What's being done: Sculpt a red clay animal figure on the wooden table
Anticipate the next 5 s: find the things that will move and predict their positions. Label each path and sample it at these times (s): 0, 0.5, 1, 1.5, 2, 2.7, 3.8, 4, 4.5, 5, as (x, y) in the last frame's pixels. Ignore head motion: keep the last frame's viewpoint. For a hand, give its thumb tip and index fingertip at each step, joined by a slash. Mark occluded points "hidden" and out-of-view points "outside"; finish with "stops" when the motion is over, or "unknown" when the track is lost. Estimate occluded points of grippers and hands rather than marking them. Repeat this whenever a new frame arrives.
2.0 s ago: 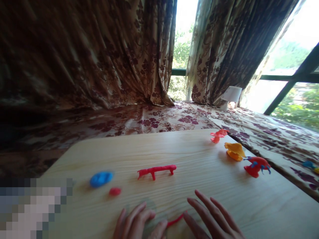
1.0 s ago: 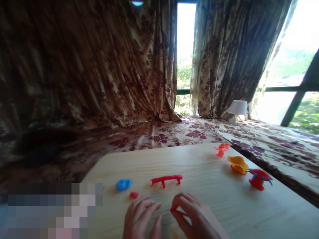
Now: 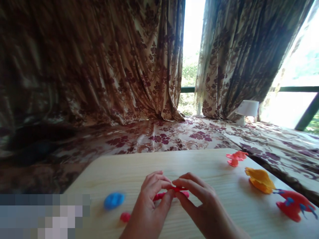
thin red clay strip: (175, 189) (175, 191) (174, 190) (175, 190) (176, 191) (173, 187) (171, 177) (170, 176) (176, 189) (176, 190)
left hand: (172, 189)/(176, 192) (170, 190)/(175, 197) (169, 188)/(173, 195) (169, 190)/(173, 193) (169, 189)/(173, 194) (164, 187)/(168, 191) (158, 176)/(159, 175) (160, 176)/(160, 175) (170, 188)/(172, 193) (171, 191)/(175, 185)
right hand: (177, 191)/(169, 187) (176, 193)/(171, 193) (179, 190)/(172, 191) (178, 191)/(169, 187) (178, 191)/(171, 191) (181, 188)/(174, 189) (186, 183)/(181, 175) (184, 188)/(181, 167) (179, 189)/(175, 193) (180, 189)/(178, 195)

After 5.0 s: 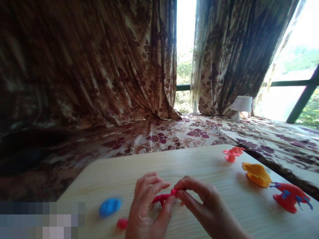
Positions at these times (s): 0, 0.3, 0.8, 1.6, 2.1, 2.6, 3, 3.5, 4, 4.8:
thin red clay strip: (174, 192) (176, 193) (183, 197) (177, 192) (174, 193) (175, 194) (179, 188) (178, 194) (174, 198) (182, 197)
left hand: (168, 194)/(172, 187) (167, 196)/(171, 190) (166, 195)/(170, 194) (166, 192)/(171, 198) (167, 193)/(172, 198) (167, 191)/(171, 201) (161, 188)/(166, 198) unknown
right hand: (178, 191)/(175, 197) (176, 195)/(174, 197) (177, 196)/(174, 195) (176, 194)/(173, 197) (176, 193)/(173, 200) (176, 194)/(171, 195) (179, 194)/(175, 177) (178, 196)/(172, 193) (176, 197)/(170, 204) (176, 197)/(170, 203)

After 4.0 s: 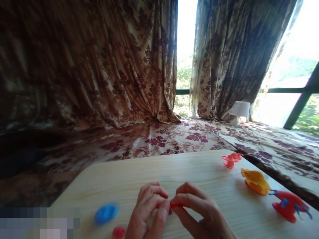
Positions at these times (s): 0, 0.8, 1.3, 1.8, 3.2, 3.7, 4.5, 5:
thin red clay strip: (173, 206) (181, 205) (173, 203) (172, 203) (170, 188) (167, 186) (169, 194) (175, 200)
left hand: (166, 201)/(173, 218) (167, 201)/(172, 214) (167, 202)/(172, 212) (165, 201)/(171, 209) (154, 188)/(153, 184) (152, 185)/(152, 184) (167, 193)/(165, 193) (173, 200)/(171, 200)
right hand: (175, 205)/(169, 212) (175, 205)/(169, 211) (176, 203)/(169, 208) (176, 203)/(168, 205) (182, 194)/(176, 183) (181, 195)/(177, 189) (180, 202)/(173, 193) (177, 202)/(169, 203)

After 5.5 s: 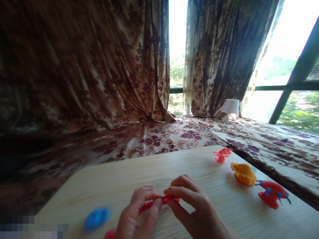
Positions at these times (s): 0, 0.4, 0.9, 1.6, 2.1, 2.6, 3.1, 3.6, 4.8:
thin red clay strip: (166, 198) (168, 193) (167, 192) (167, 196) (166, 201) (170, 192) hidden hidden (182, 190)
red clay animal body with legs: (150, 205) (150, 205) (150, 205) (150, 205) (150, 205) (150, 205) (150, 205) (175, 202) (168, 198)
right hand: (169, 197)/(162, 201) (171, 194)/(163, 192) (172, 196)/(165, 182) (169, 195)/(167, 199) (166, 199)/(165, 209) (169, 191)/(168, 200) (182, 190)/(183, 199) (184, 195)/(182, 201) (181, 192)/(178, 196)

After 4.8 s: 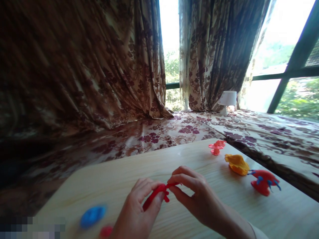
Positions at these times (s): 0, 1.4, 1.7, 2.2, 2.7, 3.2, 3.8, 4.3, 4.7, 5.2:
thin red clay strip: (172, 185) (171, 186) (173, 186) (172, 185) (180, 189) (176, 188) (170, 184) (170, 185) (168, 188) (171, 189)
red clay animal body with legs: (155, 193) (159, 192) (158, 192) (151, 196) (150, 195) (149, 194) (149, 191) (152, 184) (153, 187) (154, 193)
left hand: (164, 190)/(168, 191) (160, 194)/(165, 186) (160, 193)/(164, 189) (161, 190)/(165, 189) (161, 190)/(168, 191) (159, 190)/(167, 192) (159, 189)/(162, 189) (157, 186)/(161, 185) (155, 189)/(160, 185) (152, 195)/(159, 194)
right hand: (170, 186)/(168, 191) (170, 185)/(166, 190) (168, 189)/(165, 194) (173, 186)/(166, 182) (168, 191)/(165, 196) (169, 192)/(165, 189) (174, 192)/(168, 179) (175, 188)/(168, 182) (171, 198)/(163, 185) (176, 191)/(170, 191)

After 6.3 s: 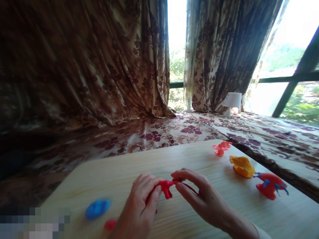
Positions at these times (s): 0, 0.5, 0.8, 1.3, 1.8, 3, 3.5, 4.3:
thin red clay strip: (184, 184) (181, 181) (176, 181) (177, 179) (179, 185) hidden (178, 199) (169, 219)
red clay animal body with legs: (158, 187) (155, 186) (156, 184) (158, 186) (159, 188) (155, 195) (156, 178) (149, 186)
left hand: (161, 186)/(169, 185) (159, 186)/(166, 182) (158, 186)/(164, 183) (158, 188)/(165, 185) (159, 190)/(165, 188) (149, 186)/(153, 176) (122, 180)/(130, 176) (142, 190)/(148, 188)
right hand: (178, 183)/(173, 178) (178, 192)/(172, 172) (183, 187)/(179, 188) (185, 191)/(178, 186) (184, 189)/(181, 196) (174, 186)/(168, 184) (160, 185)/(160, 191) (156, 194)/(155, 203)

